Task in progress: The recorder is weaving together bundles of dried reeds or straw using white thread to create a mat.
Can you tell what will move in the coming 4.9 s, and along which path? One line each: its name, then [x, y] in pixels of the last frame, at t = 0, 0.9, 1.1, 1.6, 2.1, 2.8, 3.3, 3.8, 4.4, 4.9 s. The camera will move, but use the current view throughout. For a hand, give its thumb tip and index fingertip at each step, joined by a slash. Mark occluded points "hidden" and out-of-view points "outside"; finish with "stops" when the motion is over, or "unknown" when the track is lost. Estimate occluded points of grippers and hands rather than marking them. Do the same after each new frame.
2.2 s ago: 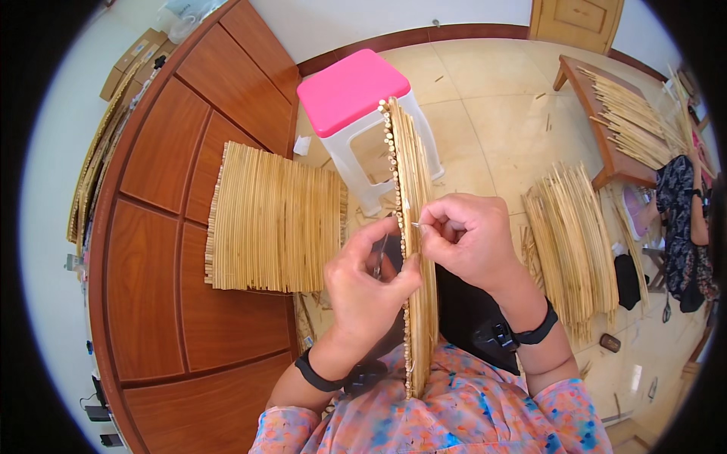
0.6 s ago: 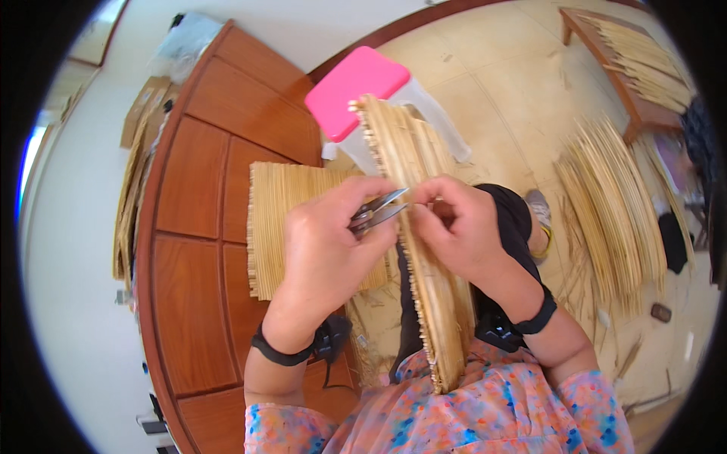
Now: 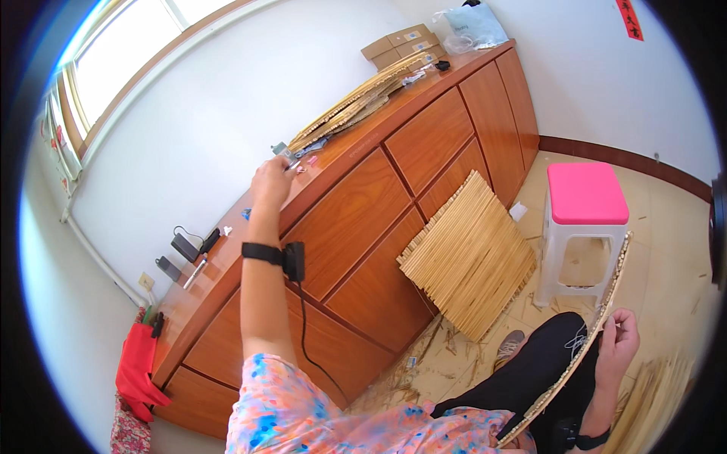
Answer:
partly sewn reed mat: [585, 346] [581, 340] [580, 339] [589, 337] [591, 337] [566, 342] [584, 337] [585, 338] [588, 344] [587, 346]
white thread: [577, 342] [593, 314] [589, 311] [594, 313] [597, 309] [602, 320] [605, 327] [576, 331] [594, 325] [570, 332]
left hand: [296, 164]/[285, 161] [569, 287]/[594, 276] [588, 300]/[602, 294] [592, 302]/[595, 301] [590, 299]/[602, 295] [566, 308]/[579, 302] [573, 270]/[592, 261] [565, 277]/[572, 269] [565, 358]/[568, 353] [531, 339]/[532, 336]
right hand: [609, 318]/[609, 319] [593, 316]/[599, 314] [589, 315]/[597, 314] [588, 313]/[597, 312] [593, 312]/[600, 310] [560, 314]/[572, 306] [595, 323]/[608, 308] [607, 316]/[610, 316] [622, 321]/[624, 318] [621, 322]/[623, 322]

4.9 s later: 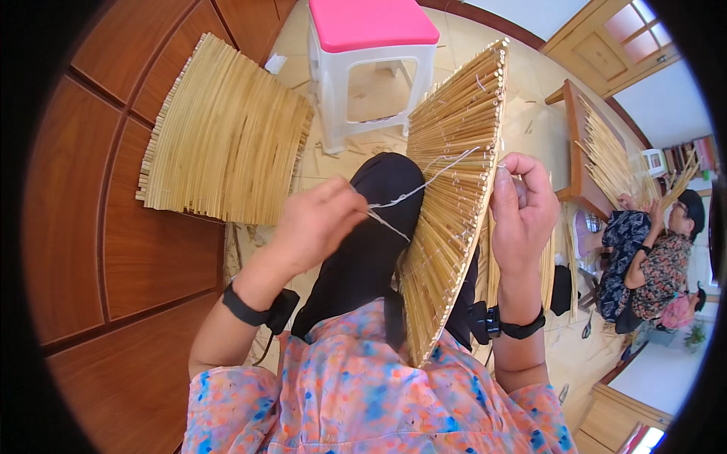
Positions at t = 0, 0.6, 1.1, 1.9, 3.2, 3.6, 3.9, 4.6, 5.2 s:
white thread: [415, 191] [391, 185] [398, 178] [434, 186] [432, 193] [432, 193] [432, 191] [433, 190] [418, 213]
sewing needle: [395, 230] [379, 227] [367, 224] [443, 171] hidden hidden hidden [441, 172] [452, 150]
left hand: [356, 212]/[356, 210] [387, 269]/[395, 255] [348, 230]/[348, 227] [424, 187]/[444, 166] [423, 192]/[446, 166] [423, 192]/[445, 165] [424, 190]/[445, 167] [419, 173]/[436, 160] [423, 161]/[449, 147]
right hand: [497, 167]/[498, 165] [492, 159]/[490, 160] [476, 155]/[476, 155] [452, 165]/[451, 161] [448, 165]/[451, 163] [450, 166]/[453, 163] [451, 166]/[455, 162] [451, 165]/[455, 163] [450, 162]/[449, 157]

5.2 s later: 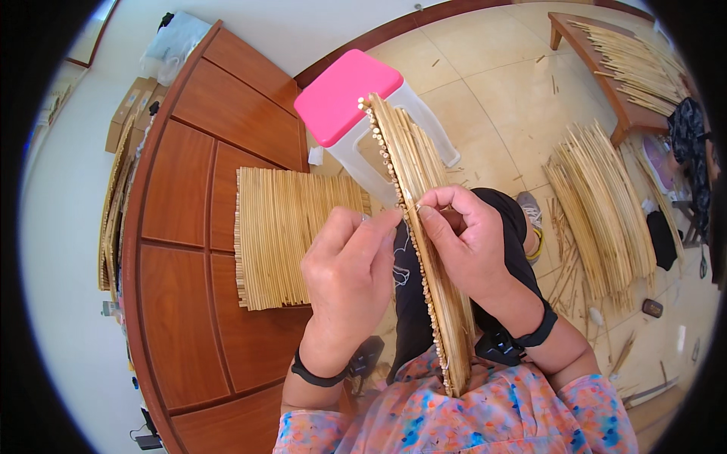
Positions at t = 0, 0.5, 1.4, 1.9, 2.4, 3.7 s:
left hand: [383, 231]/[392, 211] [391, 241]/[403, 215] [397, 241]/[402, 215] [392, 242]/[406, 215] [390, 239]/[406, 213] [395, 233]/[398, 220]

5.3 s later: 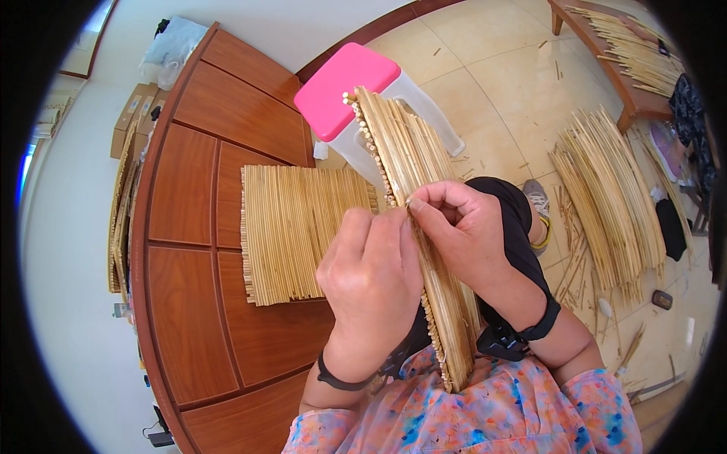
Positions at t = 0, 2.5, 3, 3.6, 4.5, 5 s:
left hand: [396, 219]/[400, 211] [393, 219]/[398, 208] [394, 218]/[398, 207] [394, 217]/[400, 205] [396, 210]/[394, 199] [374, 212]/[379, 200]

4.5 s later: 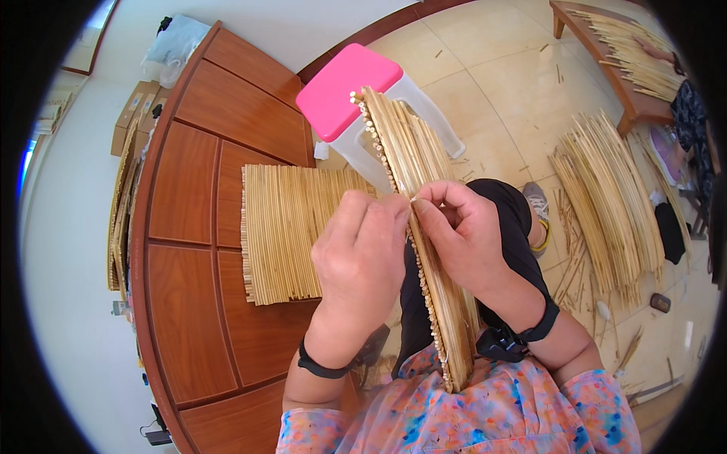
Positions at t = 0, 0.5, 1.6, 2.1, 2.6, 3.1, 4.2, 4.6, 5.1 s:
white thread: hidden [402, 235] [409, 203] [411, 204] [413, 248] [408, 253] [417, 251] stops
sewing needle: [410, 201] [398, 203] [408, 200] [402, 201] [395, 201] [398, 208] [420, 198] stops
left hand: [398, 211]/[397, 201] [377, 213]/[382, 201] [387, 190]/[393, 182] [393, 193]/[398, 188] [375, 207]/[380, 199] [380, 210]/[382, 206] [402, 209]/[411, 202] stops
right hand: [416, 202]/[413, 201] [418, 195]/[417, 193] [417, 202]/[416, 196] [414, 196]/[416, 191] [423, 207]/[422, 190] [422, 199]/[424, 191] [424, 195]/[426, 192] [420, 197]/[417, 196] [419, 196]/[416, 196]

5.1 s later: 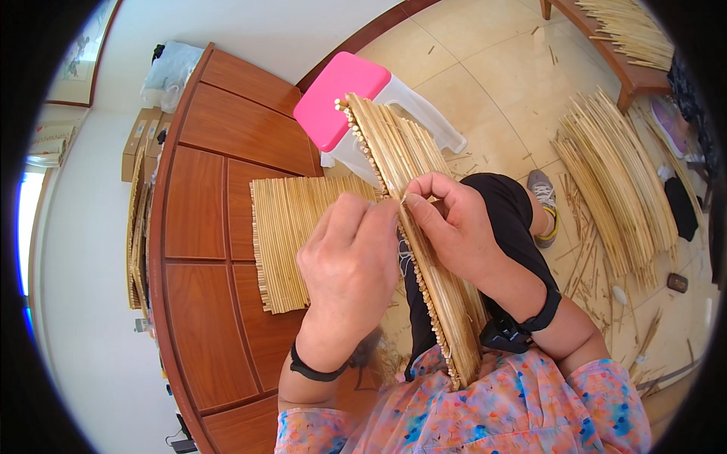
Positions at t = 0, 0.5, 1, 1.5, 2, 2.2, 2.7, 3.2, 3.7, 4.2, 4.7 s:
left hand: [382, 214]/[389, 204] [384, 214]/[391, 202] [383, 214]/[391, 201] [379, 213]/[387, 200] [378, 213]/[385, 200] [378, 212]/[386, 200] [381, 208]/[388, 199] [380, 210]/[387, 198] [391, 208]/[402, 189] [382, 203]/[390, 198] [399, 206]/[395, 198]

